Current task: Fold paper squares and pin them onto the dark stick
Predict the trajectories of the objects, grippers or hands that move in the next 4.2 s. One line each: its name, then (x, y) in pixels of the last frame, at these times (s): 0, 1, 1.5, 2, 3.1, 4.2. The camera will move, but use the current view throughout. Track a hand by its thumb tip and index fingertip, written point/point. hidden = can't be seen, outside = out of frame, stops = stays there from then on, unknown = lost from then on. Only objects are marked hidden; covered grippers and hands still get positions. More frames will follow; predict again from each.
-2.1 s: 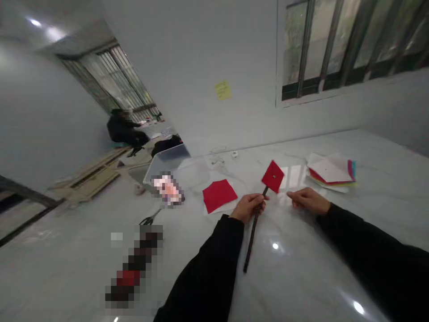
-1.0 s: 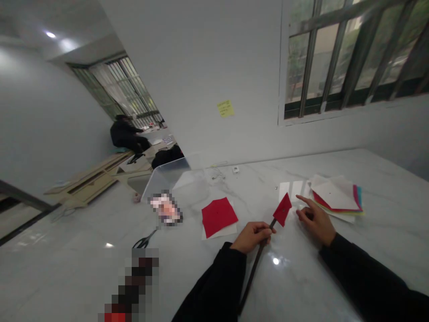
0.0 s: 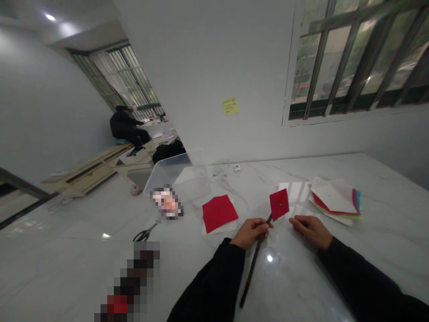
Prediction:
creased red paper square: (280, 204) (274, 196) (274, 196) (280, 202) (279, 202) (285, 207)
small pin: (282, 204) (275, 196) (274, 195) (281, 202) (280, 202) (287, 206)
left hand: (269, 225)/(273, 228) (267, 219)/(269, 221) (268, 220)/(270, 221) (272, 225)/(274, 226) (271, 223)/(273, 225) (274, 226)/(275, 229)
right hand: (290, 220)/(297, 232) (288, 218)/(288, 235) (296, 208)/(291, 206) (299, 235)/(297, 242) unknown

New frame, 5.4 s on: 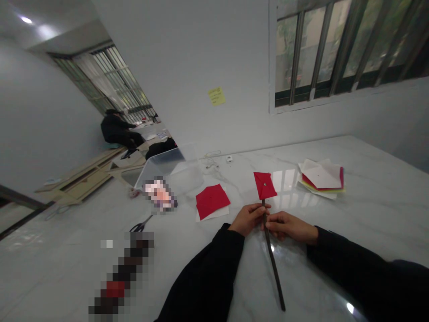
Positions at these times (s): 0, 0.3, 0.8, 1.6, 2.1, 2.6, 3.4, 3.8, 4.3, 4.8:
dark stick: (271, 254) (276, 262) (275, 263) (272, 256) (273, 259) (273, 258) (281, 261) stops
creased red paper square: (265, 185) (256, 196) (255, 198) (262, 197) (263, 198) (266, 195) (263, 199) stops
small pin: (265, 184) (256, 194) (254, 197) (261, 197) (262, 197) (266, 194) (263, 199) (264, 200) (263, 200) hidden
left hand: (265, 209)/(270, 208) (252, 198)/(253, 193) (254, 200)/(255, 196) (260, 196)/(261, 194) (262, 198)/(263, 195) (259, 196)/(257, 193) (259, 199)/(258, 192) (261, 202)/(261, 197) (261, 201)/(261, 198) (263, 202)/(262, 201)
right hand: (266, 226)/(264, 233) (267, 241)/(267, 248) (267, 243)/(264, 245) (264, 197)/(261, 197) (265, 198)/(262, 200) (269, 195)/(267, 195) (267, 200)/(268, 201) (268, 201)/(267, 201) (268, 200)/(271, 186) (266, 205)/(266, 202)

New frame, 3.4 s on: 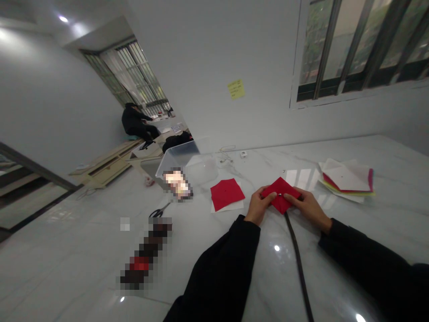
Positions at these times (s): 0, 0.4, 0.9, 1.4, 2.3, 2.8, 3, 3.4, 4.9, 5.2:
creased red paper square: (280, 194) (281, 195) (280, 196) (280, 197) (267, 186) (269, 186) (270, 185) (272, 185) (281, 190) (285, 188)
left hand: (277, 194)/(274, 187) (278, 197)/(277, 192) (278, 196)/(277, 194) (281, 197)/(278, 196) (265, 188)/(263, 186) (272, 191)/(265, 186) (270, 189)/(265, 185) (268, 186)/(267, 186) (269, 188)/(269, 189) (271, 196)/(264, 186)
right hand: (285, 196)/(284, 196) (285, 196)/(283, 197) (286, 196)/(289, 182) (283, 200)/(282, 198) (294, 193)/(295, 192) (291, 187)/(290, 188) (290, 178)/(288, 180) (290, 190)/(289, 189) (295, 199)/(289, 183) (298, 192)/(294, 182)

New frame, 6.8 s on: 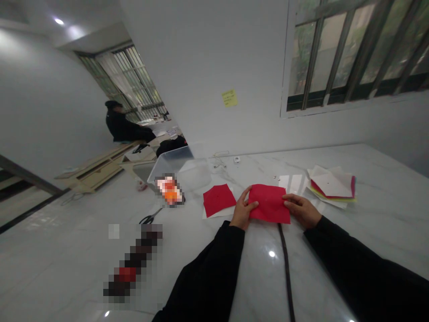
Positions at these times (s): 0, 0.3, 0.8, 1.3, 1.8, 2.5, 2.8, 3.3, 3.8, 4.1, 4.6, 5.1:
creased red paper square: (268, 203) (267, 202) (223, 198) (226, 198) stops
left hand: (259, 201)/(252, 187) (260, 200)/(261, 195) (234, 204)/(235, 192) (197, 196)/(180, 191) (198, 197)/(181, 192) (196, 198)/(180, 193) (196, 198)/(182, 194) (192, 198)/(174, 194) (197, 199)/(196, 200) (201, 199)/(200, 203) (194, 199)/(181, 193) (195, 199)/(176, 192)

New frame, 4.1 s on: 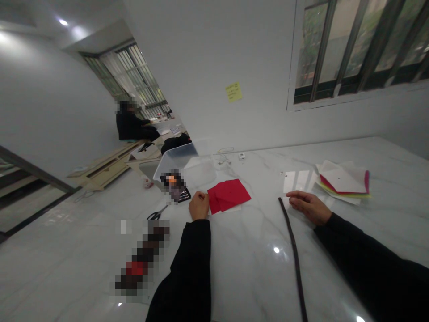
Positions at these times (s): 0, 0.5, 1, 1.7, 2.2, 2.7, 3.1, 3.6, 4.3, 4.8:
white paper square: (344, 178) (344, 178) (344, 178) (344, 178) (344, 178) (338, 172) (337, 173) (333, 172) (325, 170) (323, 172)
red paper sheet: (333, 189) (333, 189) (333, 189) (333, 189) (333, 189) (335, 185) (336, 183) (342, 170) (320, 182) (322, 185)
left hand: (206, 195)/(206, 199) (199, 195)/(186, 190) (201, 195)/(182, 188) (211, 193)/(208, 185) (261, 194)/(266, 196) (261, 198)/(267, 199) (265, 199)/(271, 200) (271, 199)/(275, 196) (285, 201)/(290, 199) (286, 201)/(292, 201)
right hand: (291, 199)/(287, 197) (291, 200)/(287, 197) (291, 201)/(286, 197) (292, 198)/(290, 197) (323, 182)/(328, 171) (330, 182)/(328, 181) (332, 183)/(337, 183) (361, 168)/(363, 167) (331, 180)/(331, 180) (332, 178)/(334, 181)

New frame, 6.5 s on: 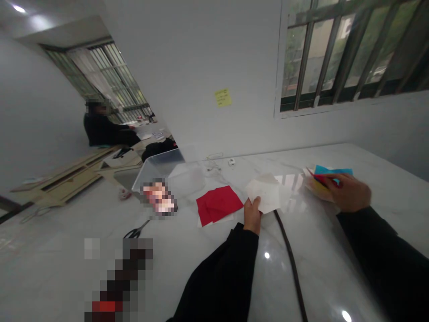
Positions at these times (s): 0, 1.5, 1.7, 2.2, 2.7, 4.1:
white paper square: (264, 194) (286, 196) (281, 202) (281, 206) (278, 205) (280, 208)
left hand: (261, 197)/(259, 191) (272, 200)/(272, 192) (273, 201)/(272, 195) (276, 204)/(272, 198) (273, 200)/(270, 195) (280, 207)/(275, 199)

